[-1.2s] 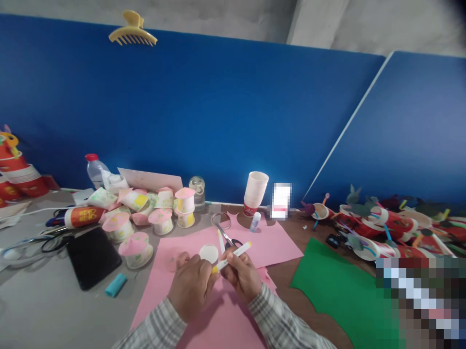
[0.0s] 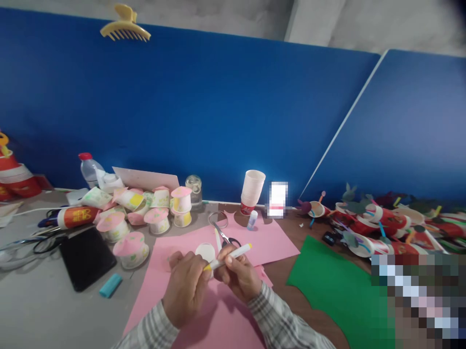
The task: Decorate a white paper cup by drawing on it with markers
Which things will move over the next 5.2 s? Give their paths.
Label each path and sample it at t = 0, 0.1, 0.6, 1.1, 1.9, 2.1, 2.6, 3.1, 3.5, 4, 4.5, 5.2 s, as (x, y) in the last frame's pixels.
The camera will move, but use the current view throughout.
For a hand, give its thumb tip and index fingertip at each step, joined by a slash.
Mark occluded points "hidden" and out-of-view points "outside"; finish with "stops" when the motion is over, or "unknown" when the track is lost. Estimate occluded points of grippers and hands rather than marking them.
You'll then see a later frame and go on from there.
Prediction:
white marker with yellow ends: (229, 257) (233, 256) (231, 255) (302, 226) (234, 276) (233, 281) (236, 288) (225, 275) (228, 274) (257, 292) (248, 304) (234, 320)
yellow marker cap: (208, 269) (212, 268) (212, 269) (176, 282) hidden hidden hidden hidden hidden (207, 272) (207, 275) (211, 282)
left hand: (208, 269)/(210, 275) (211, 270)/(212, 276) (213, 273)/(209, 279) (188, 279)/(194, 277) (204, 267)/(193, 241) (206, 271)/(198, 240) (199, 250)/(199, 236) (201, 254)/(195, 234) (197, 255)/(192, 234) (199, 263)/(203, 261) (201, 263)/(201, 267) (206, 269)/(207, 282)
right hand: (227, 257)/(223, 258) (227, 260)/(220, 262) (223, 254)/(222, 263) (270, 228)/(270, 244) (223, 265)/(219, 251) (224, 268)/(216, 254) (221, 272)/(216, 254) (221, 270)/(212, 256) (221, 271)/(217, 252) (231, 275)/(224, 260) unknown

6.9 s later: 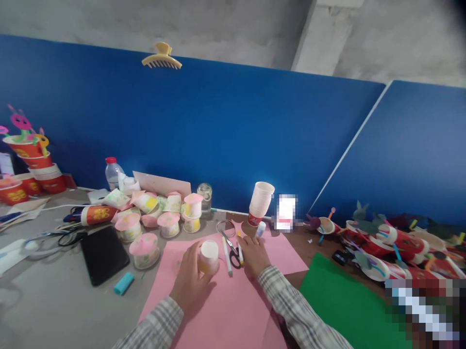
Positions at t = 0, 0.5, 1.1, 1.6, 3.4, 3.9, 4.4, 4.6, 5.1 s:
white paper cup: (209, 257) (210, 256) (210, 256) (210, 256) (210, 257) (209, 255) (219, 260) (217, 261) (216, 266)
white marker with green ends: (227, 256) (225, 249) (241, 271) (235, 264) (233, 274) (236, 272) (242, 276) (240, 277) (257, 274)
left hand: (216, 267)/(205, 242) (216, 268)/(204, 243) (229, 295)/(230, 279) (231, 288)/(229, 297) unknown
right hand: (244, 257)/(236, 237) (224, 271)/(222, 268) (248, 249)/(241, 264) (223, 270)/(225, 279) (222, 273)/(219, 256) (221, 278)/(224, 253) (230, 267)/(226, 256) (228, 271)/(224, 258) (254, 261)/(237, 261)

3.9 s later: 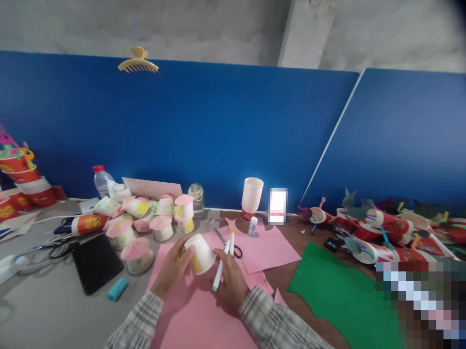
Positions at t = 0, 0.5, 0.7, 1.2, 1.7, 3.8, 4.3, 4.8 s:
white paper cup: (199, 254) (209, 258) (208, 259) (207, 264) stops
white marker with green ends: (221, 268) (227, 269) (225, 270) (238, 265) (233, 262) hidden (231, 260) (230, 261)
right hand: (214, 276)/(215, 251) (222, 264)/(217, 254) (220, 268)/(215, 256) (241, 256)/(225, 257) (228, 259)/(228, 263) unknown

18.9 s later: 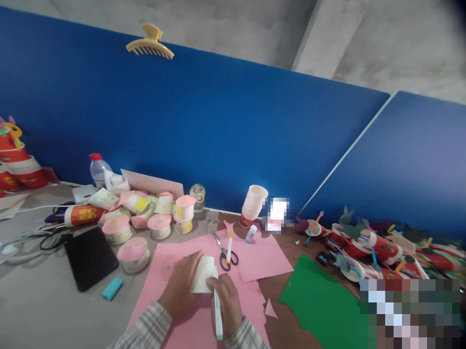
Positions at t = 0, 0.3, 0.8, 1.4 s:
white marker with green ends: (217, 305) (238, 283) stops
right hand: (213, 289)/(210, 283) (229, 279)/(225, 267) (222, 283)/(216, 286) (226, 278)/(220, 285)

